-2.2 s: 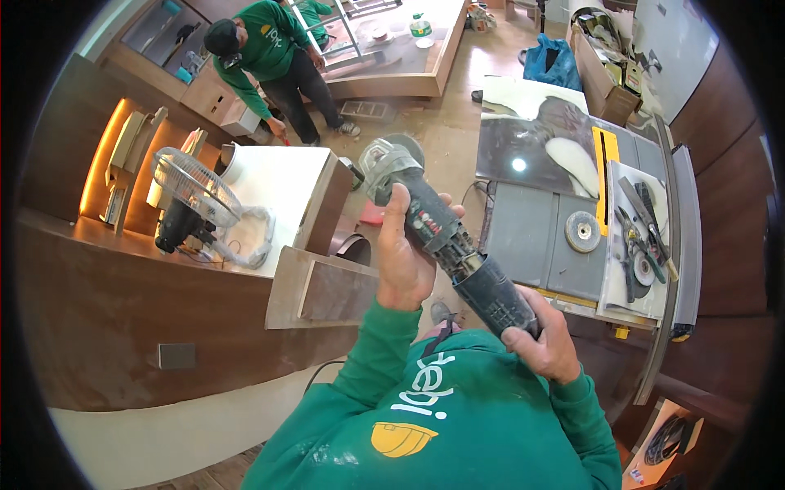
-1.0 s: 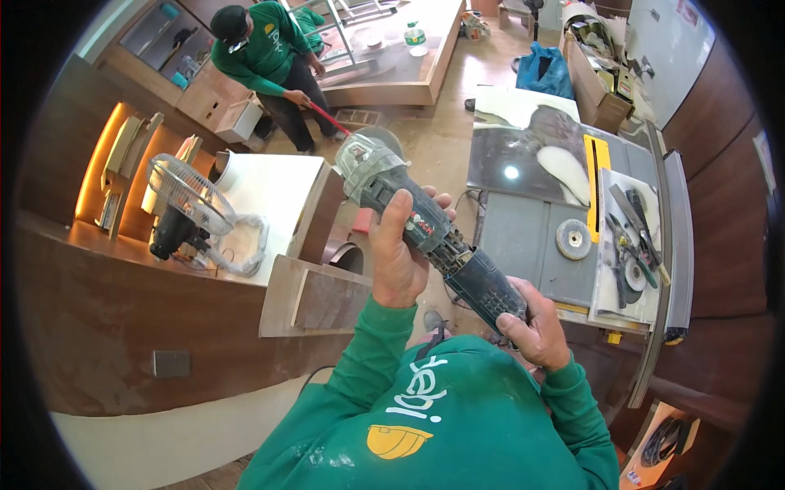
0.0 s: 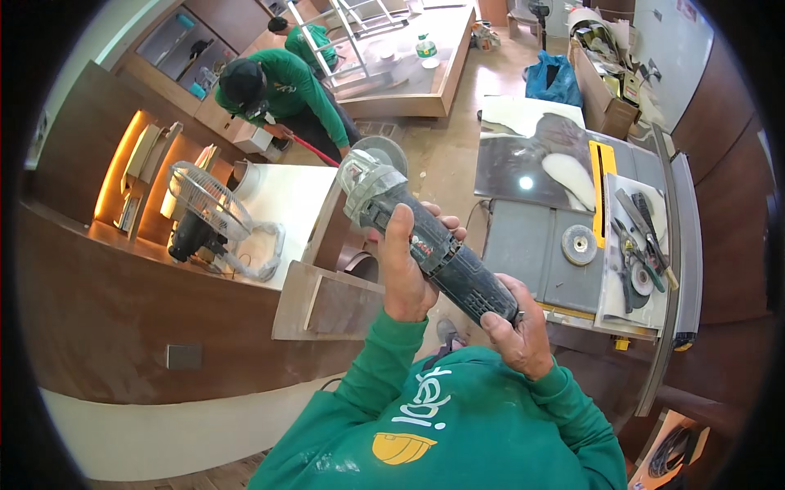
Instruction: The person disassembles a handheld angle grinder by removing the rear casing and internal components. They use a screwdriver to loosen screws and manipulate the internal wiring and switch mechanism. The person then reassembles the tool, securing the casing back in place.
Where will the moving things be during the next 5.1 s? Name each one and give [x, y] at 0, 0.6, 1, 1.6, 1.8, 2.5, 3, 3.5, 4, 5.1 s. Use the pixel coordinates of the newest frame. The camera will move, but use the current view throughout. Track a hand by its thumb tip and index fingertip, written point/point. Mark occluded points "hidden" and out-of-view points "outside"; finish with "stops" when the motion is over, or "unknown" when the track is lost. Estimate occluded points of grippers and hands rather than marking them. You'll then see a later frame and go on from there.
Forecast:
angle grinder: [420, 235] [431, 221] [413, 209] [434, 206] [430, 203] [379, 180] [358, 201] [341, 214] [371, 200] [503, 253]
dark grinder rear casing: [476, 289] [475, 276] [463, 264] [465, 264] [464, 265] [432, 259] [418, 256] [436, 292] [461, 291] [534, 338]
blue-handled screwdriver: hidden hidden [511, 275] [505, 271] [506, 274] [488, 293] [440, 310] [477, 291] [509, 274] hidden
left hand: [393, 206]/[424, 207] [409, 196]/[437, 198] [362, 187]/[418, 180] [411, 160]/[432, 170] [403, 156]/[429, 164] [347, 160]/[389, 148] [324, 181]/[359, 160] [285, 190]/[326, 160] [325, 176]/[357, 163] [499, 229]/[496, 234]
right hand: [487, 319]/[494, 278] [478, 304]/[493, 263] [486, 265]/[461, 267] [482, 272]/[455, 254] [474, 283]/[455, 250] [417, 299]/[436, 223] [411, 295]/[434, 226] [428, 334]/[434, 259] [484, 272]/[452, 287] [528, 261]/[511, 258]

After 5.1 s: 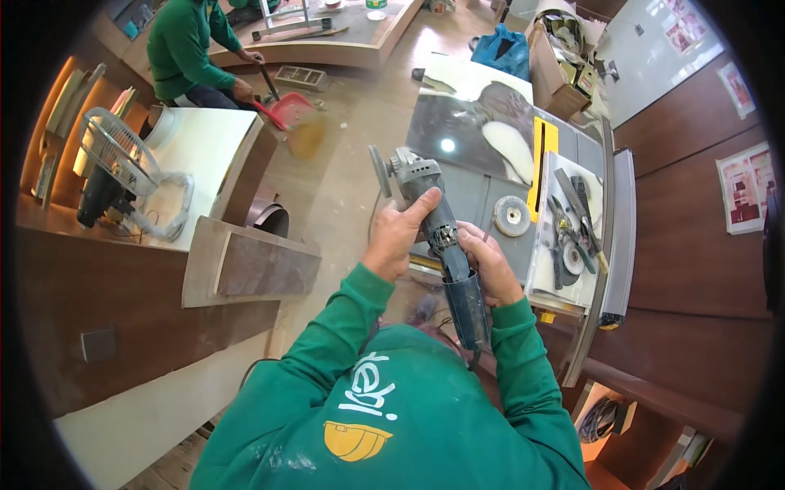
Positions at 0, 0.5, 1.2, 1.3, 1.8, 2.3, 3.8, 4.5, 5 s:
angle grinder: [435, 218] [440, 217] [466, 206] [467, 207] [471, 214] [466, 218] stops
dark grinder rear casing: [467, 311] [459, 311] [484, 294] [485, 292] [492, 299] [485, 304] stops
blue-handled screwdriver: hidden hidden [502, 233] [502, 233] [505, 243] [497, 250] [497, 244] stops
left hand: [434, 192]/[428, 196] [440, 188]/[436, 198] [463, 228]/[470, 220] [463, 230]/[469, 222] [468, 238]/[470, 233] [457, 245]/[460, 238] [459, 238]/[463, 232] [455, 242]/[462, 235] [454, 242]/[457, 236]
right hand: [465, 229]/[443, 223] [459, 238]/[445, 224] [486, 231]/[466, 230] [486, 232]/[467, 232] [489, 242]/[472, 238] [477, 248]/[466, 237] stops

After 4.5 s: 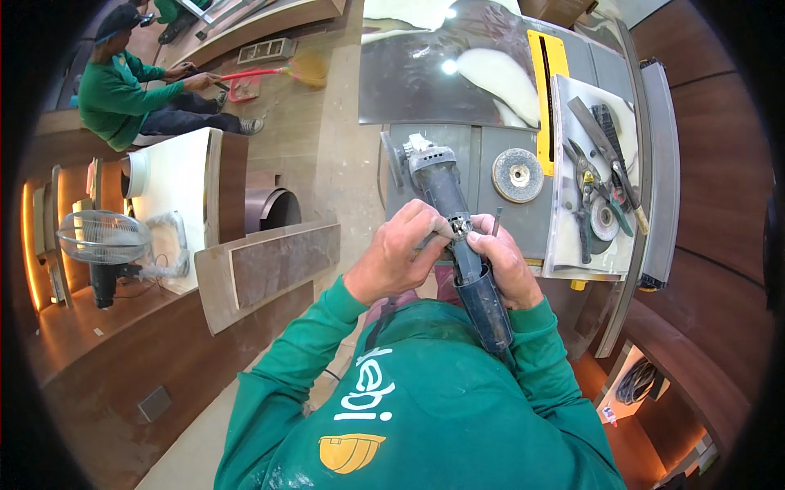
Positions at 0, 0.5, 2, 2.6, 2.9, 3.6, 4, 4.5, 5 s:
angle grinder: [448, 200] [444, 201] [425, 212] [420, 208] [421, 205] [432, 205] [429, 208] [428, 204] [430, 200]
dark grinder rear casing: [486, 311] [484, 313] [470, 321] [463, 322] [464, 320] [470, 318] [466, 321] [466, 316] [472, 315]
blue-handled screwdriver: [495, 228] [490, 231] hidden hidden hidden [459, 236] [463, 233] [467, 229] [469, 225]
left hand: [438, 241]/[444, 234] [437, 240]/[439, 233] [409, 258]/[409, 248] [401, 252]/[402, 241] [405, 251]/[407, 241] [420, 242]/[419, 234] [419, 243]/[410, 232] [420, 244]/[414, 236] [424, 241]/[425, 226]
right hand: [474, 234]/[459, 225] [467, 238]/[458, 228] [446, 240]/[449, 223] [438, 237]/[448, 223] [440, 236]/[449, 220] [445, 238]/[457, 223] [440, 243]/[453, 225] [451, 237]/[454, 234] [453, 233]/[456, 231]

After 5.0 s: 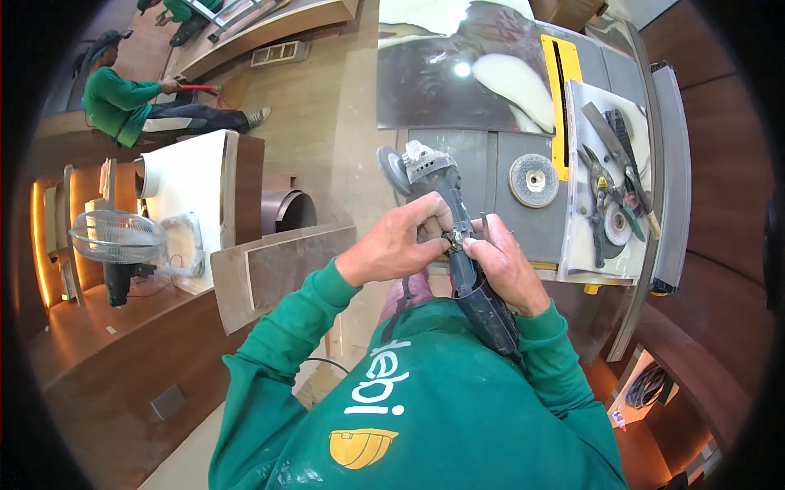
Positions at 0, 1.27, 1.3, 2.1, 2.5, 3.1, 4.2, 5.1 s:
angle grinder: [449, 206] [433, 225] [434, 226] [356, 215] [308, 230] [302, 243] [308, 251] [281, 263]
dark grinder rear casing: [488, 318] [476, 313] [477, 314] [461, 287] [436, 289] [421, 286] [400, 283] [377, 298]
left hand: [442, 246]/[444, 231] [416, 187]/[436, 200] [420, 187]/[439, 199] [302, 178]/[338, 174] [242, 206]/[277, 187] [230, 228]/[265, 191] [246, 235]/[281, 192] [235, 286]/[263, 219]
right hand: [471, 238]/[473, 236] [444, 245]/[453, 233] [444, 244]/[451, 232] [460, 322]/[470, 263] [440, 328]/[440, 264] [430, 327]/[427, 257] [409, 325]/[406, 253] [372, 338]/[372, 265]

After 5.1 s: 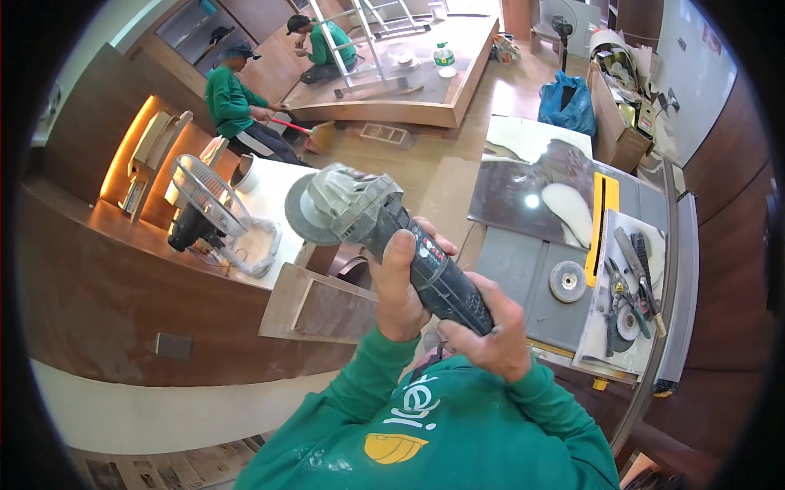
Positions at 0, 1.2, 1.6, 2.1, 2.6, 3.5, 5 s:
angle grinder: [415, 247] [380, 220] [367, 204] [372, 203] [382, 210] [380, 205] [415, 304]
dark grinder rear casing: [457, 299] [436, 285] [427, 270] [423, 286] [441, 279] [446, 261] [430, 330]
blue-handled screwdriver: hidden [446, 354] [448, 350] [449, 369] [485, 337] [517, 279] [511, 336]
left hand: [395, 236]/[416, 218] [276, 152]/[332, 126] [241, 126]/[298, 81] [280, 105]/[336, 74] [298, 110]/[336, 90] [298, 162]/[366, 130] [387, 277]/[414, 281]
right hand: [443, 328]/[461, 277] [423, 317]/[455, 253] [435, 295]/[450, 243] [417, 304]/[450, 245] [421, 307]/[454, 239] [550, 270]/[479, 216] [504, 289]/[492, 295]

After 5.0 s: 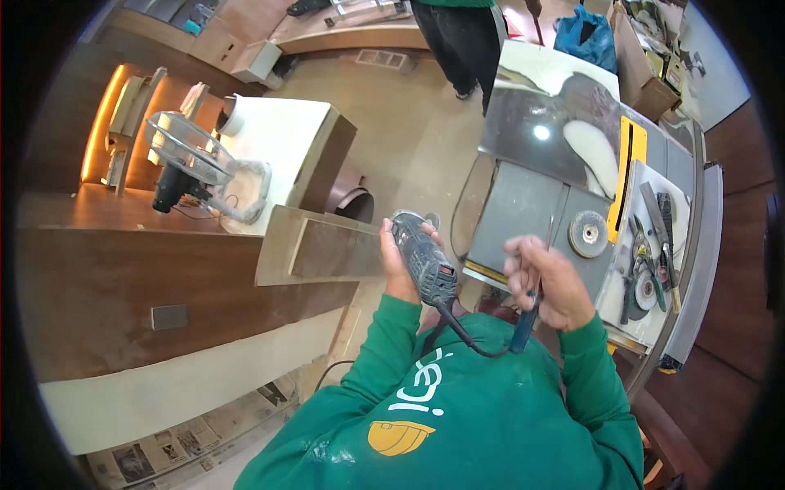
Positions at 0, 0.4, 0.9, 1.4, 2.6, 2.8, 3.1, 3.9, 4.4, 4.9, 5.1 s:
angle grinder: [418, 249] [433, 268] [426, 272] [424, 271] [402, 246] [403, 245] [402, 237] [393, 229] [386, 233] [367, 215] [376, 216]
dark grinder rear casing: [435, 279] [446, 294] [437, 297] [435, 299] [427, 285] [427, 283] [439, 276] [446, 277] [438, 277] [416, 256] [408, 263]
blue-handled screwdriver: [531, 309] [586, 268] [552, 264] [478, 281] [563, 237] stops
left hand: [385, 218]/[416, 223] [408, 241]/[434, 247] [396, 246]/[428, 246] [394, 242]/[425, 242] [356, 217]/[399, 210] [355, 216]/[398, 210] [355, 211]/[400, 204] [352, 204]/[386, 181] [350, 213]/[380, 187] [328, 191]/[360, 177] [334, 179]/[370, 173]
right hand: [522, 242]/[508, 247] [572, 279]/[577, 273] [542, 278]/[545, 276] [472, 298]/[475, 294] [567, 253]/[578, 240] [556, 254]/[564, 244] [447, 295]/[457, 261] [438, 310]/[444, 265] [430, 309]/[432, 265] [405, 289]/[421, 240] [412, 303]/[421, 226]

